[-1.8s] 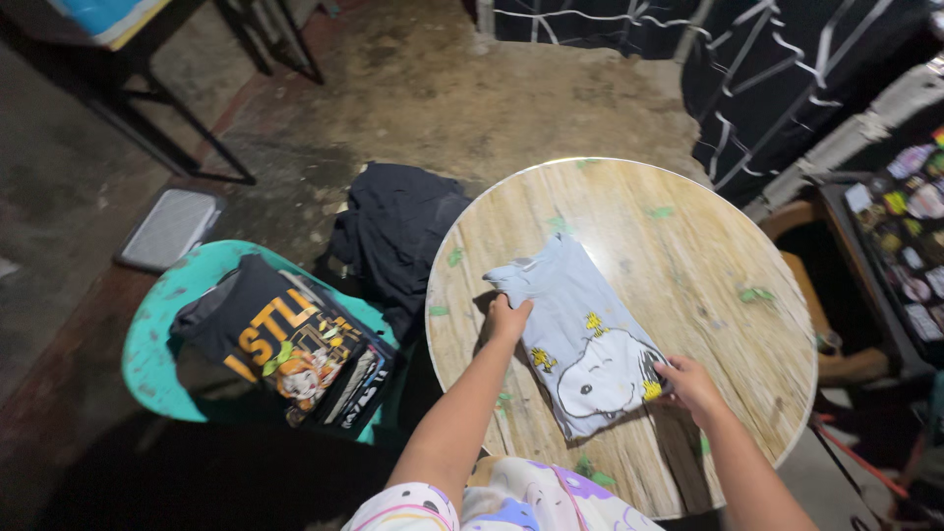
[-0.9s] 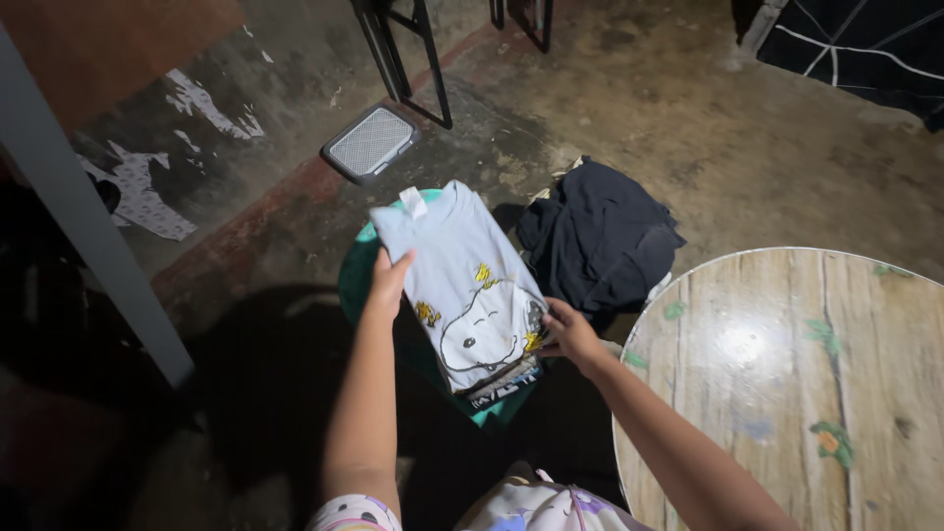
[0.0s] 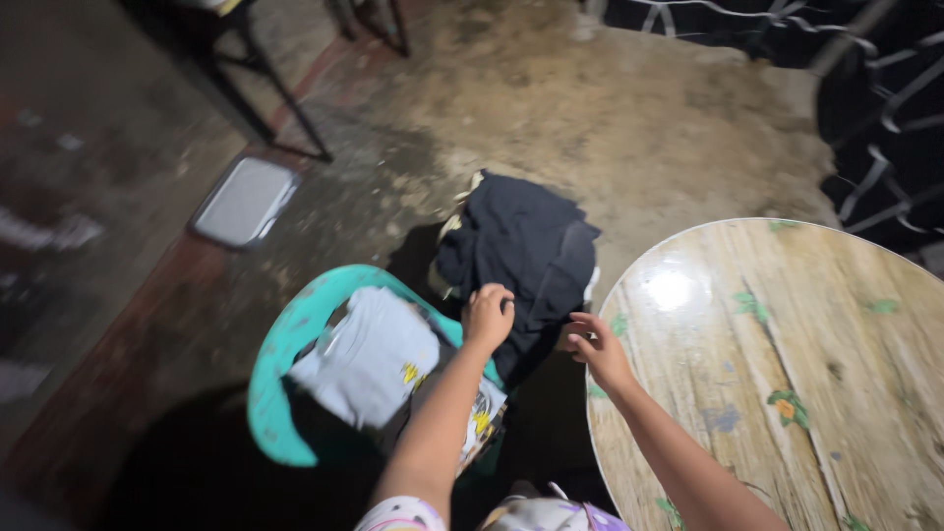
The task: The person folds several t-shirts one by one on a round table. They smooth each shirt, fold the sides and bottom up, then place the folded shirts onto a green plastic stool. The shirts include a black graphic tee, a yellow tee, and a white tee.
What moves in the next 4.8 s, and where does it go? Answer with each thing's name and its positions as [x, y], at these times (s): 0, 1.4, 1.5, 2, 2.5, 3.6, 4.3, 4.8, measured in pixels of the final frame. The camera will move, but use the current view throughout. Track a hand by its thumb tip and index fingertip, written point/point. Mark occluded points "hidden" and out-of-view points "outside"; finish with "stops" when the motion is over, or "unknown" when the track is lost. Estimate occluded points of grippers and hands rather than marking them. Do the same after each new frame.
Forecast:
black graphic t-shirt: [519, 254] [551, 257] [547, 258] [822, 284] [902, 446] [809, 403] [756, 403] [806, 440]
left hand: [509, 307]/[508, 300] [667, 303]/[665, 296] [659, 309]/[652, 280] [649, 318]/[630, 277] [819, 490]/[840, 447] outside/[878, 522] [888, 494]/[873, 481] [709, 341]/[707, 338]
right hand: [572, 336]/[572, 317] [627, 315]/[629, 301] [642, 296]/[641, 287] outside [929, 512]/[926, 486] outside [908, 509]/[900, 500] outside

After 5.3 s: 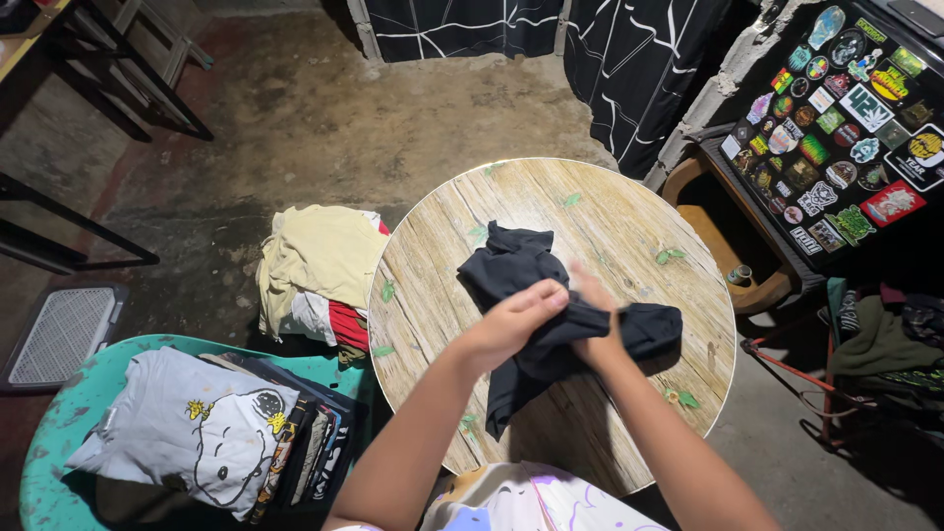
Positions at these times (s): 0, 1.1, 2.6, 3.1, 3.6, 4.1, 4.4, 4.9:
black graphic t-shirt: [546, 317] [537, 331] [503, 318] [525, 308] [580, 226] [552, 299] [568, 300] [559, 283]
left hand: [554, 297]/[563, 302] [504, 276]/[511, 271] [450, 243]/[517, 256] [486, 349]/[507, 317] [445, 269]/[448, 260] [466, 276]/[486, 290] [523, 317]/[527, 320] [480, 275]/[505, 272]
right hand: [550, 319]/[571, 269] [559, 324]/[553, 300] [584, 271]/[581, 255] [667, 232]/[639, 239] [768, 214]/[762, 183] [632, 292]/[632, 281] [555, 354]/[541, 356] [572, 275]/[573, 261]

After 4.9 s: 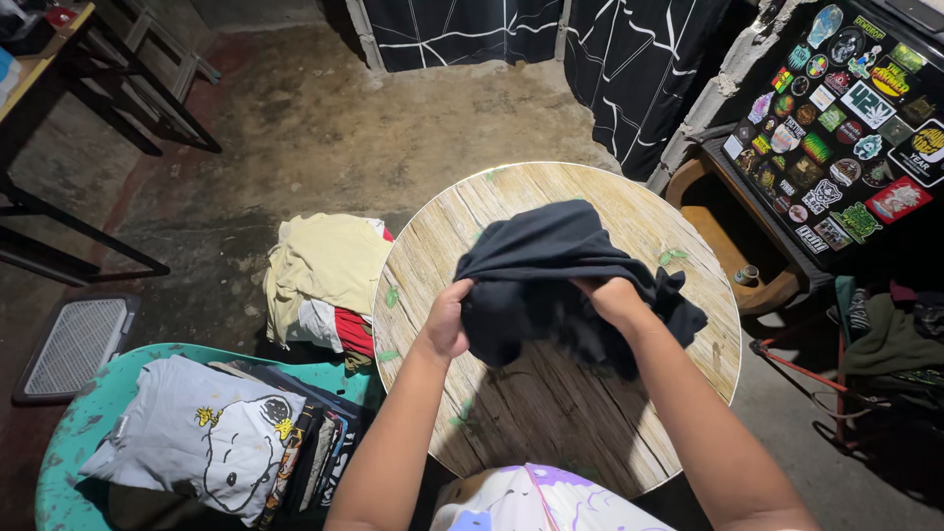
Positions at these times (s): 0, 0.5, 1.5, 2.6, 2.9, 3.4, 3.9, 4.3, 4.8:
black graphic t-shirt: [561, 288] [554, 316] [549, 336] [581, 295] [555, 291] [581, 291] [549, 257] [559, 268] [570, 292]
left hand: [482, 281]/[507, 277] [455, 274]/[500, 272] [502, 350]/[508, 304] [387, 269]/[374, 251] [426, 278]/[436, 240] [475, 286]/[463, 270] [343, 228]/[352, 221] [335, 243]/[359, 246] [348, 317]/[335, 309]
right hand: [574, 279]/[575, 266] [552, 330]/[541, 305] [617, 269]/[606, 273] [735, 177]/[735, 177] [530, 298]/[528, 282] [519, 284]/[513, 268] [718, 203]/[702, 198] [777, 224]/[776, 206] [845, 303]/[813, 288]

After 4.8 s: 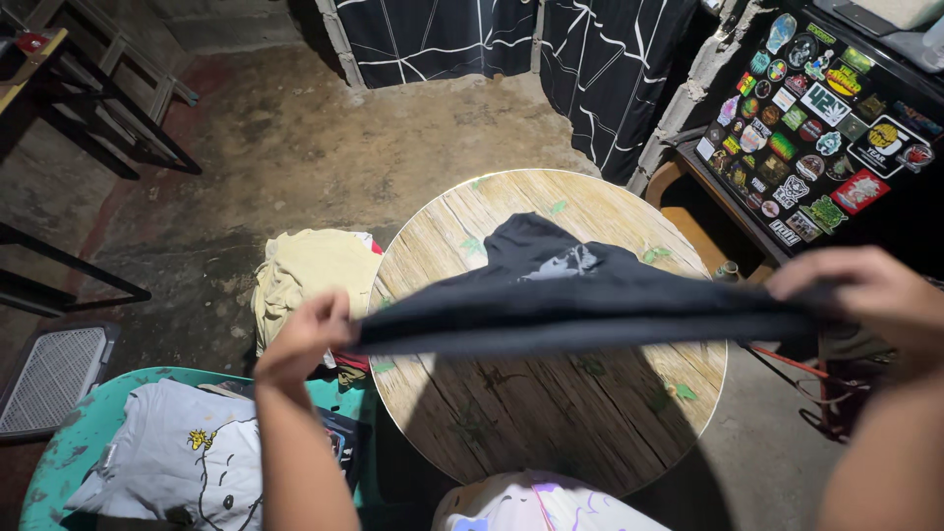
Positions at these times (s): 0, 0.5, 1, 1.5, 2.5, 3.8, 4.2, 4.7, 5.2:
black graphic t-shirt: [561, 295] [558, 305] [553, 112] [537, 279] [541, 176] [556, 310] [603, 330] [512, 130] [542, 303]
left hand: [344, 329]/[330, 321] [374, 224]/[384, 222] [291, 195]/[309, 160] [390, 376]/[382, 371] [309, 264]/[316, 221] [432, 309]/[452, 309] [385, 282]/[403, 284] [264, 112]/[274, 91] [365, 376]/[358, 384]
right hand: [818, 295]/[788, 282] [723, 236]/[698, 222] [813, 134]/[799, 113] [700, 343]/[696, 318] [806, 195]/[779, 176] [684, 488]/[648, 458] [835, 313]/[823, 298] [902, 138]/[886, 125] [800, 391]/[777, 382]

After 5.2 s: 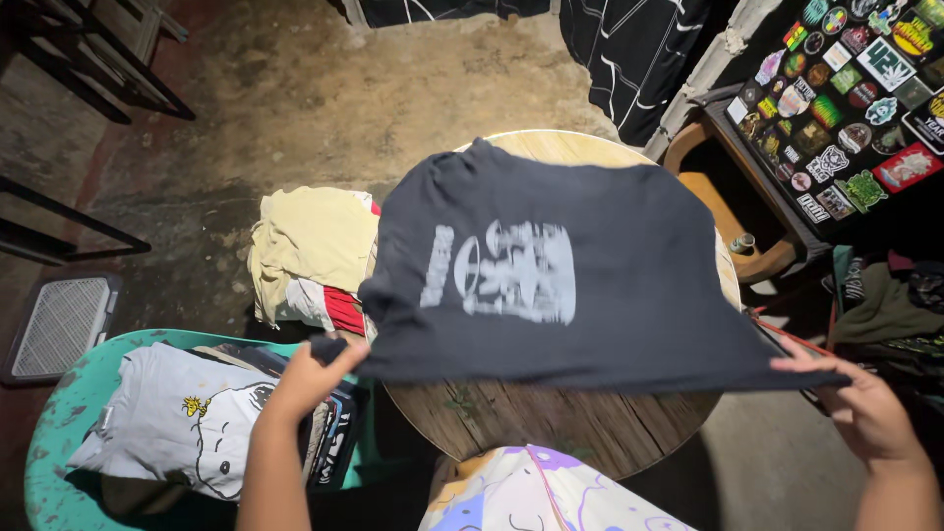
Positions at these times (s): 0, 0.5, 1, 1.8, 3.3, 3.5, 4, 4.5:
black graphic t-shirt: [553, 277] [551, 279] [551, 280] [610, 268] [559, 243] [557, 263] [556, 268] [556, 283]
left hand: [363, 347]/[356, 355] [385, 289]/[376, 287] [371, 308]/[367, 313] [343, 265]/[366, 255] [364, 300]/[363, 299] [369, 332]/[369, 330] [363, 325]/[362, 333] [392, 307]/[400, 313]
right hand: [822, 381]/[798, 370] [741, 310]/[735, 315] [740, 342]/[737, 345] [918, 231]/[918, 234] [759, 318]/[767, 324] [737, 359]/[739, 356] [753, 364]/[752, 371] [648, 304]/[659, 295]

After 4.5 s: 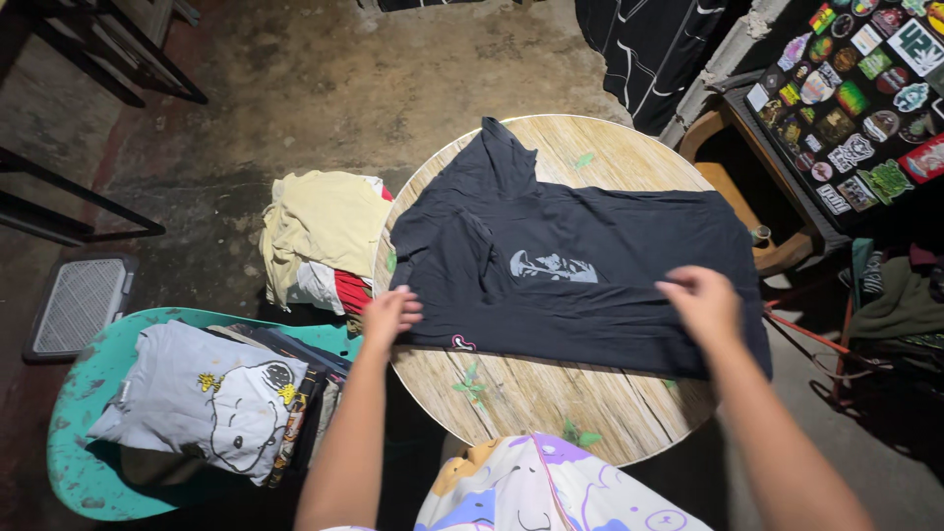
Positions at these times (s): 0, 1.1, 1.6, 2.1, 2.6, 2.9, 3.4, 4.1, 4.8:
black graphic t-shirt: [568, 268] [535, 266] [549, 266] [550, 277] [551, 280] [552, 279] [562, 283] [564, 283] [560, 314]
left hand: [402, 291]/[409, 297] [417, 294]/[421, 296] [400, 301]/[376, 285] [379, 309]/[365, 308] [473, 318]/[470, 290] [475, 319]/[471, 290] [425, 211]/[405, 193] [422, 186]/[420, 188] [399, 304]/[392, 296]
right hand: [663, 291]/[674, 282] [468, 318]/[442, 302] [589, 302]/[587, 278] [737, 337]/[761, 342] [749, 353]/[757, 358] [743, 350]/[762, 349] [728, 220]/[718, 229] [748, 219]/[747, 215] [751, 303]/[749, 310]

